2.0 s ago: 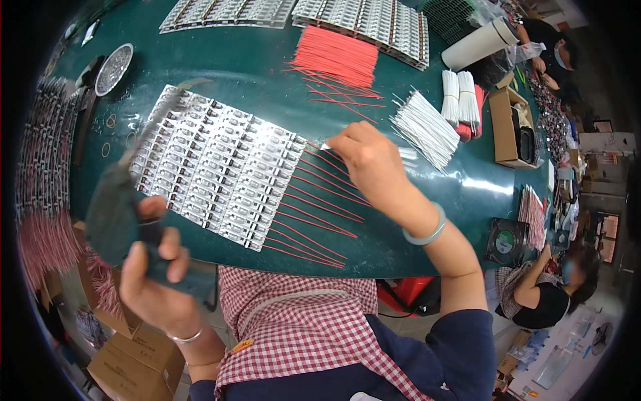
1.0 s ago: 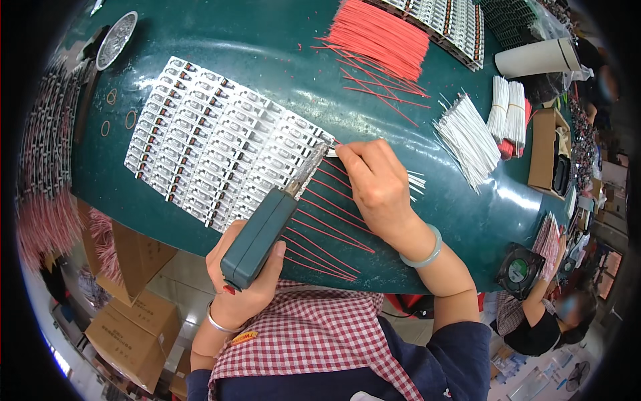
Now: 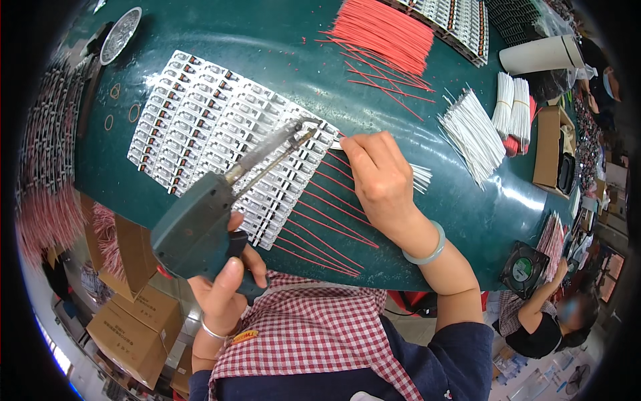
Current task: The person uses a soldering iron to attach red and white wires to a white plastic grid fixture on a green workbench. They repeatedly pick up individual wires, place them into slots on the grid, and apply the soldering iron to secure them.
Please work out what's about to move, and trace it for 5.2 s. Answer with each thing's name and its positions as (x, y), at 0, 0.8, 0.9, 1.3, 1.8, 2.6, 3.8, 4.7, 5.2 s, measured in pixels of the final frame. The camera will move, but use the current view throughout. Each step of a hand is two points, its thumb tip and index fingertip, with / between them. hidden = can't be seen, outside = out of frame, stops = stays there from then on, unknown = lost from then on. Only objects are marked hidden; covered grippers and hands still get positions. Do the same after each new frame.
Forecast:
dark green soldering gun: (205, 206) (276, 217) (277, 218) (257, 223) (260, 227) (258, 232) (269, 232) (263, 240) (253, 246)
bunch of white wires: (337, 145) (331, 154) (331, 154) (330, 153) (326, 164) (324, 163) (320, 172) (314, 180) (313, 180)
left hand: (233, 259)/(223, 213) (282, 256)/(274, 241) (282, 255)/(273, 241) (274, 257)/(264, 243) (272, 264)/(263, 250) (273, 262)/(263, 251) (273, 266)/(265, 253) (270, 275)/(262, 259) (266, 276)/(259, 264)
right hand: (355, 165)/(348, 140) (348, 171)/(343, 149) (348, 170)/(343, 149) (347, 170)/(342, 149) (343, 182)/(338, 159) (342, 181)/(336, 159) (337, 187)/(329, 167) (332, 196)/(325, 176) (333, 195)/(325, 176)

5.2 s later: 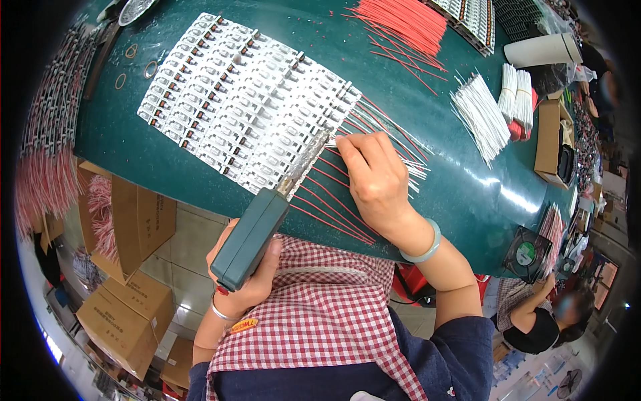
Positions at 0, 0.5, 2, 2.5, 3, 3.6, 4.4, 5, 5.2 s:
dark green soldering gun: (262, 213) (266, 214) (265, 220) (258, 224) (247, 230) (261, 225) (249, 233) (260, 232) (249, 237)
bunch of white wires: (332, 143) (328, 150) (322, 157) (320, 156) (316, 165) (316, 165) (311, 173) stops
left hand: (275, 246)/(267, 232) (272, 251)/(264, 235) (270, 258)/(263, 241) (267, 257)/(260, 242) (262, 261)/(252, 244) (265, 259)/(258, 245) (261, 265)/(253, 251) (265, 265)/(256, 251) (261, 268)/(251, 254)
right hand: (350, 160)/(344, 139) (344, 169)/(340, 147) (338, 174)/(333, 155) (337, 176)/(331, 153) (333, 182)/(328, 163) (333, 182)/(328, 163) (329, 188)/(323, 172) stops

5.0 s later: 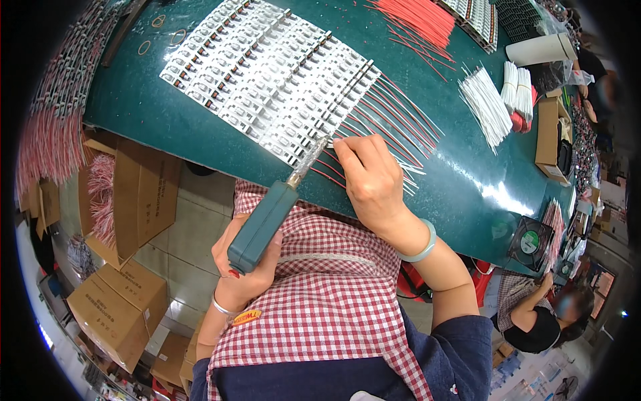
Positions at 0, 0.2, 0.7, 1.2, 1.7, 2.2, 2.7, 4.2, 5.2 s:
dark green soldering gun: (273, 204) (260, 210) (261, 214) (270, 211) (253, 218) (264, 217) (250, 221) (250, 229) (253, 234)
bunch of white wires: (330, 143) (330, 143) (326, 151) (327, 150) (325, 150) (320, 157) (320, 157) (315, 163) (312, 171)
left hand: (276, 238)/(268, 223) (271, 243)/(262, 227) (269, 248)/(260, 232) (273, 244)/(264, 230) (267, 250)/(258, 236) (269, 251)/(260, 238) (265, 253)/(255, 239) (261, 261)/(252, 247) (261, 262)/(252, 250)
right hand: (348, 159)/(339, 142) (347, 159)/(339, 141) (342, 168)/(337, 149) (342, 167)/(336, 147) (342, 162)/(334, 149) (335, 173)/(329, 155) (334, 172)/(329, 155) (333, 176)/(324, 161) (328, 188)/(319, 172)

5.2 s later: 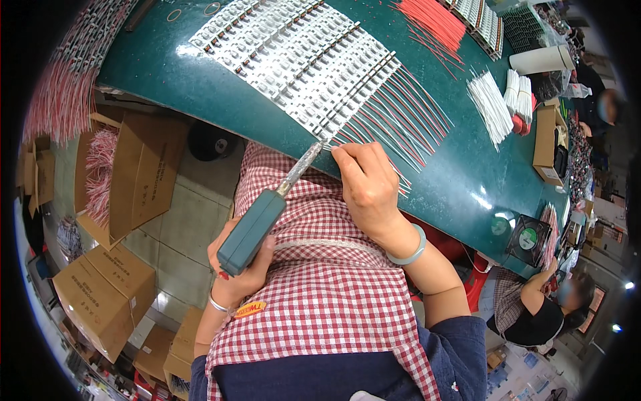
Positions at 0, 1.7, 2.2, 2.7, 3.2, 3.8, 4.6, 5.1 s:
dark green soldering gun: (262, 211) (300, 77) (307, 73) (307, 76) (289, 84) (298, 85) (252, 76) (245, 78)
bunch of white wires: (330, 148) (367, 49) (366, 50) (366, 49) (365, 49) (359, 54) hidden hidden
left hand: (268, 241)/(260, 227) (304, 115)/(297, 99) (307, 107)/(302, 93) (306, 110)/(302, 96) (296, 122)/(290, 108) (298, 119)/(292, 106) (270, 113)/(255, 89) (263, 122)/(242, 87)
right hand: (345, 166)/(339, 148) (377, 69)/(374, 50) (377, 69)/(374, 51) (377, 70)/(373, 51) (376, 67)/(372, 51) (373, 71)/(369, 56) (473, 107)/(479, 92) (483, 111)/(482, 102)

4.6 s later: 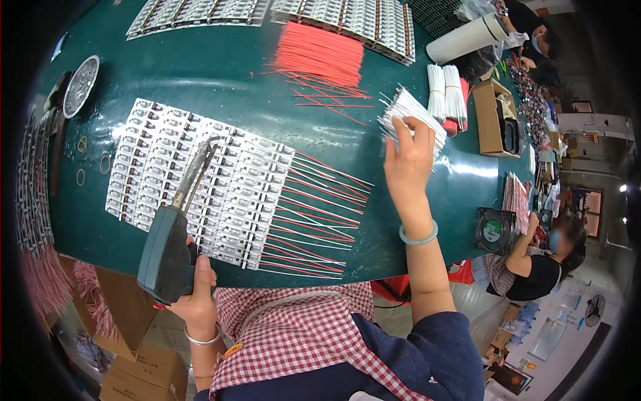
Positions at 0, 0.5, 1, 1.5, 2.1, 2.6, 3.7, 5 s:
dark green soldering gun: (168, 229) (165, 231) (167, 239) (163, 243) (188, 229) (203, 228) (200, 236) (204, 244)
bunch of white wires: (399, 126) (402, 126) (365, 126) (352, 110) (249, 158) (247, 161) (245, 163) (242, 170)
left hand: (199, 257)/(177, 237) (198, 262)/(167, 239) (199, 267)/(172, 249) (196, 270)/(170, 252) (211, 266)/(199, 255) (221, 261)/(209, 254) (218, 267)/(209, 259) (219, 276)/(209, 264)
right hand: (393, 138)/(395, 119) (407, 132)/(403, 124) (384, 134)/(383, 135) (369, 128)/(365, 127) (270, 163)/(256, 155) (268, 172)/(255, 157) (266, 175)/(254, 158) (263, 181)/(251, 165)

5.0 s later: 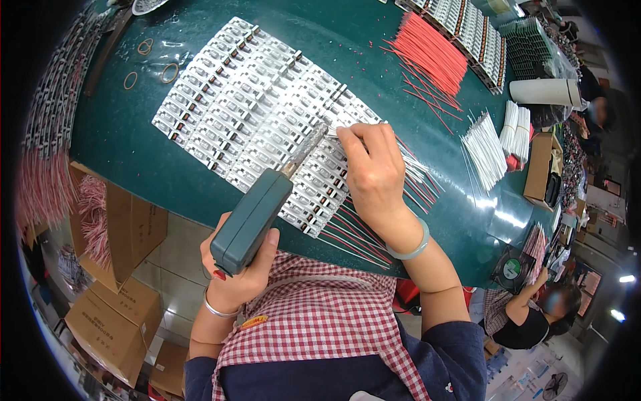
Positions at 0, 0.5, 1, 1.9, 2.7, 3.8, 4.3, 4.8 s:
dark green soldering gun: (265, 195) (262, 200) (267, 199) (255, 208) (254, 211) (258, 216) (249, 221) (248, 226)
bunch of white wires: (334, 132) (329, 141) (328, 140) (323, 147) (319, 148) (316, 155) (314, 155) (310, 164)
left hand: (271, 235)/(265, 219) (268, 238)/(262, 225) (270, 236)/(263, 224) (264, 246)/(257, 232) (262, 248)/(254, 234) (260, 251)/(256, 238) (258, 255)/(251, 242) (255, 258)/(248, 244)
right hand: (349, 150)/(346, 130) (346, 163)/(339, 140) (348, 160)/(337, 138) (341, 170)/(334, 147) (338, 168)/(331, 146) (333, 176)/(326, 153) (331, 175)/(326, 153) (326, 182)/(320, 163)

